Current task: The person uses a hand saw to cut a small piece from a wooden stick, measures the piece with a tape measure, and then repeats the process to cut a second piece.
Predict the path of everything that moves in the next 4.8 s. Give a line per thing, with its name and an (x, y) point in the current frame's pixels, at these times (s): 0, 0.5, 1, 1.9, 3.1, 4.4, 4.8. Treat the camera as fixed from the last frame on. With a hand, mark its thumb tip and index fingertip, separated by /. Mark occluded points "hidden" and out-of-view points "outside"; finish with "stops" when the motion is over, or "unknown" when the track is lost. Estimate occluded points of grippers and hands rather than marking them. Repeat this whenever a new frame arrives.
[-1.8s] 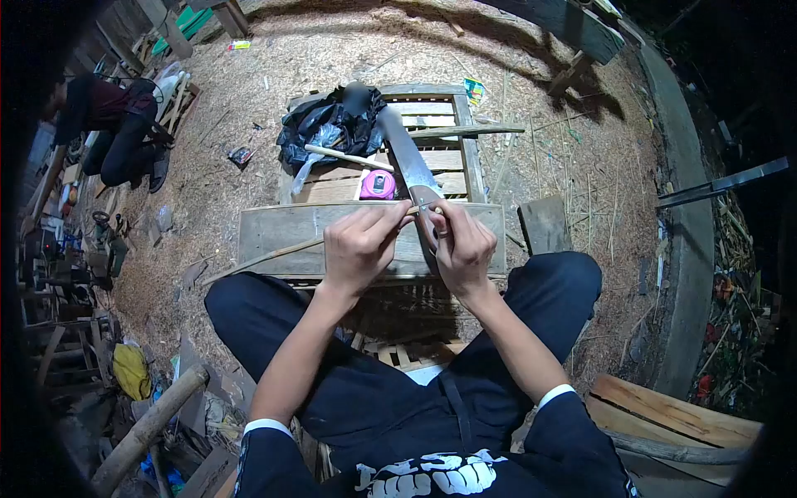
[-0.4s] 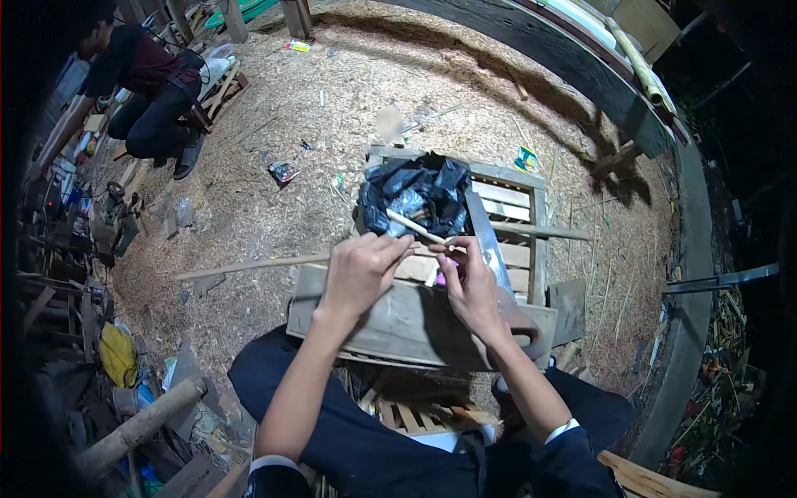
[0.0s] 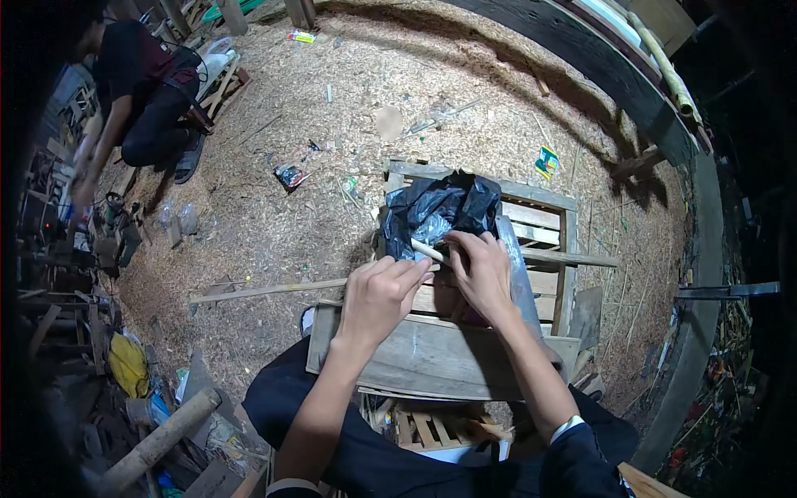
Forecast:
long thin wooden stick: (314, 285) (320, 288) (328, 285) (385, 328) (378, 369) (416, 396) (506, 459)
hand saw with brown handle: (521, 286) (521, 286) (521, 286) (521, 301) (537, 289) (543, 298) (543, 298)
pink and blue tape measure: (471, 314) (471, 314) (471, 314) (471, 314) (471, 314) (562, 382) (603, 403)
left hand: (424, 275)/(427, 261) (423, 277)/(426, 263) (434, 275)/(437, 259) (456, 336)/(499, 317) (478, 365)/(483, 352) (498, 377)/(527, 372) (571, 405)/(599, 399)
right hand: (453, 247)/(453, 237) (456, 246)/(457, 232) (458, 253)/(461, 230) (526, 368)/(538, 348) (524, 351)/(553, 327) (556, 387)/(579, 367) (602, 408)/(618, 389)

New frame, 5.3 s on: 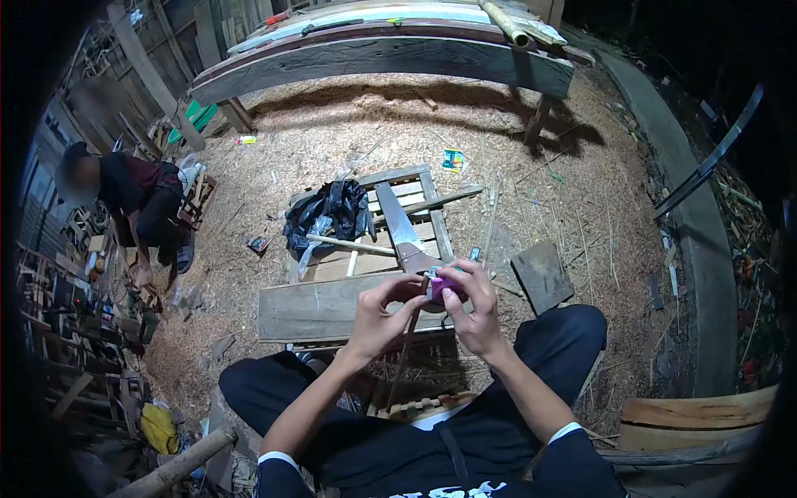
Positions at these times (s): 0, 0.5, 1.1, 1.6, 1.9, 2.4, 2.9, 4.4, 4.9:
long thin wooden stick: (403, 349) (387, 335) (376, 330) (384, 332) (394, 338) (390, 335) (387, 337) (390, 340) (384, 349)
pink and blue tape measure: (442, 288) (409, 295) (397, 289) (400, 296) (398, 296) (390, 295) (394, 302) (392, 306) (389, 317)
left hand: (421, 298)/(421, 274) (394, 302)/(390, 285) (384, 299)/(381, 285) (385, 305)/(385, 292) (382, 304)/(383, 292) (377, 303)/(378, 291) (374, 302)/(376, 289) (375, 299)/(376, 293) (375, 300)/(374, 299)
right hand: (446, 289)/(440, 269) (407, 299)/(408, 270) (401, 296)/(390, 277) (404, 305)/(392, 288) (401, 305)/(389, 287) (393, 305)/(384, 286) (393, 307)/(388, 285) (387, 317)/(376, 289) (382, 324)/(376, 293)

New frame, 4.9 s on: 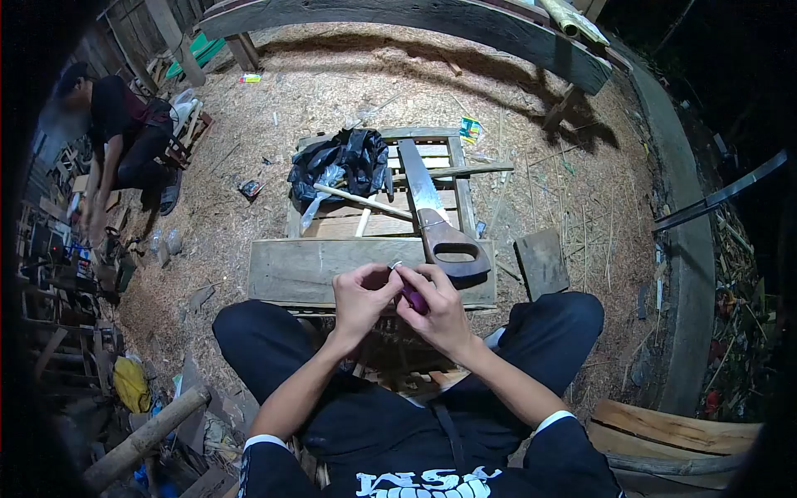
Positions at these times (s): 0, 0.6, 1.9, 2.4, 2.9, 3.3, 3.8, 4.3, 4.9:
long thin wooden stick: (398, 326) (396, 330) (381, 314) (397, 318) (399, 323) (399, 324) (398, 324) (396, 315) (393, 311)
pink and blue tape measure: (412, 293) (409, 290) (396, 305) (406, 299) (408, 299) (406, 300) (406, 299) (407, 298) (429, 285)
left hand: (394, 270)/(392, 268) (394, 266)/(390, 265) (369, 241)/(372, 239) (384, 254)/(383, 236) (388, 260)/(390, 249) (385, 256)/(387, 249) (383, 254)/(386, 248) (384, 254)/(386, 248) (379, 250)/(380, 244)
right hand: (401, 298)/(401, 264) (398, 301)/(406, 260) (389, 310)/(383, 266) (400, 303)/(396, 260) (400, 301)/(398, 258) (398, 301)/(397, 258) (397, 299)/(396, 256) (399, 297)/(398, 256) (420, 283)/(424, 243)

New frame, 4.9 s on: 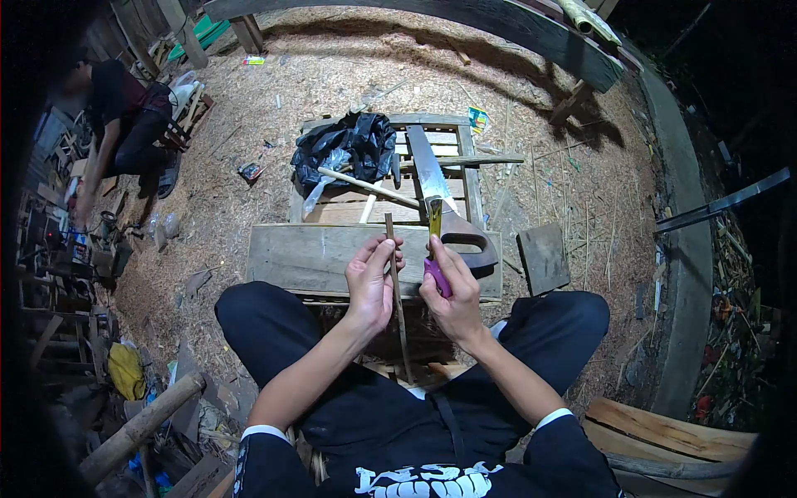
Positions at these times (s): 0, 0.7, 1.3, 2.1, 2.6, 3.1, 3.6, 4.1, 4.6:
long thin wooden stick: (398, 301) (385, 299) (342, 272) (314, 267) (297, 272) (279, 276) (292, 269) (310, 265) (341, 263)
hand saw with brown handle: (435, 189) (435, 189) (435, 189) (435, 189) (435, 189) (435, 189) (435, 188) (437, 192) (470, 216)
pink and blue tape measure: (437, 276) (444, 274) (473, 260) (464, 254) (444, 256) (374, 208) (382, 209) stops
left hand: (386, 238)/(387, 231) (388, 234)/(390, 227) (419, 251)/(419, 240) (383, 249)/(383, 238) (365, 254)/(364, 241) (340, 254)/(338, 243) (356, 249)/(353, 241) (380, 251)/(377, 241) (413, 255)/(414, 243)
right hand: (428, 273)/(434, 232) (435, 271)/(443, 229) (468, 252)/(481, 213) (451, 251)/(488, 219) (432, 254)/(454, 213) (362, 211)/(366, 173) (430, 236)/(440, 204) (435, 246)/(453, 216) (500, 275)/(514, 252)

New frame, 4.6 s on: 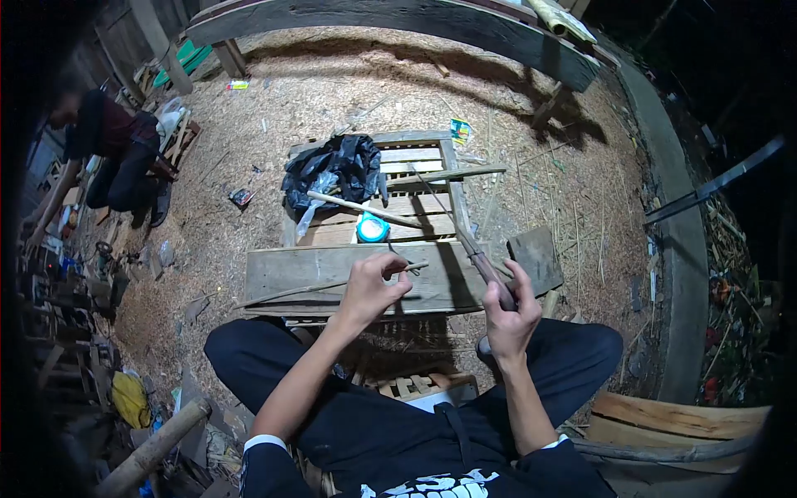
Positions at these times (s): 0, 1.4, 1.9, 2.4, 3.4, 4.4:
long thin wooden stick: (336, 284) (408, 278) (408, 278) (406, 278) stops
hand saw with brown handle: (457, 229) (504, 269) (497, 273) (497, 270) (499, 282) (501, 297)
left hand: (405, 272)/(405, 260) (486, 273)/(485, 266) (487, 273)/(486, 265) (487, 274)/(487, 265) (490, 270)/(480, 270) (489, 271)/(479, 270)
right hand: (489, 284)/(502, 260) (529, 332)/(536, 326) (519, 334)/(522, 324) (504, 324)/(516, 305) (505, 334)/(518, 314) (507, 349)/(521, 329)

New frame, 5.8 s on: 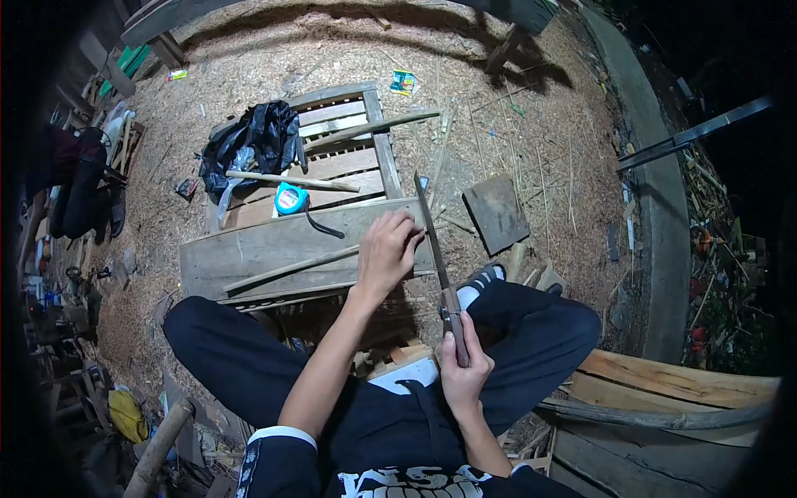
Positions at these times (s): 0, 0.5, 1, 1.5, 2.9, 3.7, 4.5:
hand saw with brown handle: (440, 266) (444, 269) (436, 246) (444, 276) (445, 277) (437, 253) (439, 259)
right hand: (448, 333)/(463, 309) (454, 327)/(467, 303) (444, 309)/(456, 284) (453, 338)/(468, 314) (457, 336)/(467, 314) (450, 307)/(456, 284) (453, 318)/(460, 294)

